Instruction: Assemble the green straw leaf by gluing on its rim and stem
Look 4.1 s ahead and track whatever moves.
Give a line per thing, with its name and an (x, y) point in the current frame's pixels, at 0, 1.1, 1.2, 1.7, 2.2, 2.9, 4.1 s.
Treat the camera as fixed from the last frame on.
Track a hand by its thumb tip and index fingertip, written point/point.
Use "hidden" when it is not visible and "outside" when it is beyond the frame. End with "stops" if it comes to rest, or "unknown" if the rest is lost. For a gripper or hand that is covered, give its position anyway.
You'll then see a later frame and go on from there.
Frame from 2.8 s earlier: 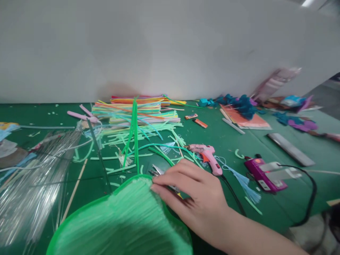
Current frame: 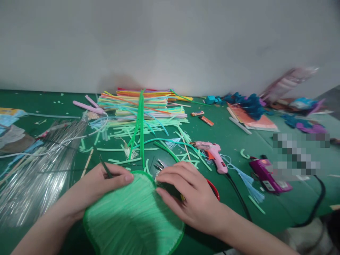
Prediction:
green straw leaf with wire stem: (135, 216) (132, 216) (132, 216) (130, 216) (132, 219) (132, 221) (130, 225)
left hand: (135, 180)/(130, 184) (134, 181)/(127, 185) (134, 180)/(127, 186) (131, 182)/(126, 182) (134, 184)/(134, 177) (136, 189)/(138, 179) (112, 150)/(132, 156)
right hand: (160, 190)/(158, 185) (155, 184)/(152, 182) (155, 181)/(152, 182) (175, 186)/(171, 193) (175, 163)/(169, 156) (153, 173)/(155, 179) (156, 173)/(151, 171)

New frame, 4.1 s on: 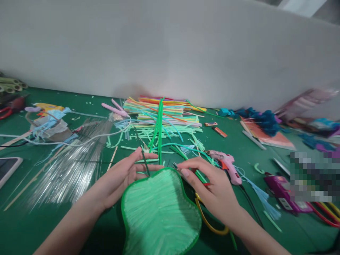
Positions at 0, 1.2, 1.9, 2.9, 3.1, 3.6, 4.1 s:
green straw leaf with wire stem: (159, 212) (164, 208) (157, 211) (145, 138) (155, 143) (176, 132) (172, 137)
left hand: (144, 147)/(156, 155) (155, 170)/(149, 170) (157, 163)/(151, 169) (146, 176)/(174, 170) (145, 163)/(160, 155) (162, 166)/(157, 155) (157, 159)/(153, 151)
right hand: (182, 171)/(177, 169) (181, 169)/(176, 164) (169, 174)/(168, 168) (209, 152)/(185, 156) (194, 166)/(182, 158) (194, 168)/(186, 152) (186, 170)/(179, 158)

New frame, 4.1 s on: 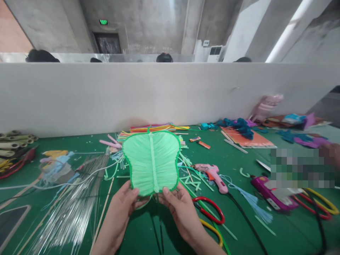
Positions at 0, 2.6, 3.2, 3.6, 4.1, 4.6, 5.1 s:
green straw leaf with wire stem: (152, 162) (128, 194) (137, 183) (143, 178) (142, 179) (141, 177) (140, 180)
long green pipe cleaner: hidden (148, 143) (175, 124) (188, 134) (185, 137) (187, 138) (187, 141)
left hand: (140, 183)/(141, 177) (109, 183)/(109, 179) (123, 167)/(130, 159) (143, 161)/(140, 161) (142, 159)/(143, 158) (141, 154)/(141, 160) (140, 158)/(139, 160)
right hand: (163, 188)/(161, 179) (142, 142)/(140, 136) (200, 95)/(196, 99) (215, 117)/(211, 123) (208, 124)/(205, 124) (214, 127)/(209, 128) (210, 130)/(206, 129)

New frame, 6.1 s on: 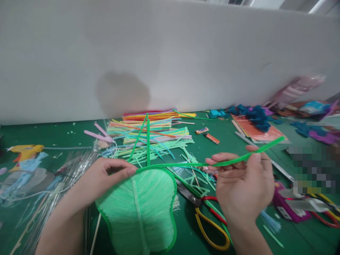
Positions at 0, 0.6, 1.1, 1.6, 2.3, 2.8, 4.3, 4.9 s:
green straw leaf with wire stem: (138, 210) (124, 208) (118, 142) (168, 189) (161, 217) (159, 219) (153, 222) (154, 219)
long green pipe cleaner: (210, 165) (213, 147) (239, 161) (220, 178) (234, 165) (182, 148) (175, 176) (184, 170)
left hand: (138, 169)/(136, 175) (123, 173)/(119, 170) (55, 162)/(38, 133) unknown
right hand: (253, 152)/(246, 149) (222, 141)/(210, 144) (221, 143)/(199, 141) (186, 170)/(181, 159) (243, 156)/(227, 161) (184, 135)/(182, 145) (160, 184)/(153, 187) (160, 177)/(157, 176)

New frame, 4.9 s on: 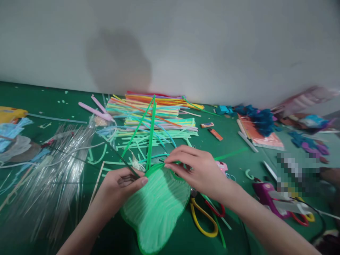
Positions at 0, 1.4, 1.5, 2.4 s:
green straw leaf with wire stem: (157, 207) (151, 216) stops
long green pipe cleaner: (194, 161) (175, 181) stops
left hand: (149, 178)/(146, 177) (141, 191)/(134, 192) (141, 192)/(134, 193) (141, 193)/(135, 196)
right hand: (166, 165)/(164, 163) (154, 175)/(153, 174) (154, 176)/(152, 172) (155, 176)/(152, 176)

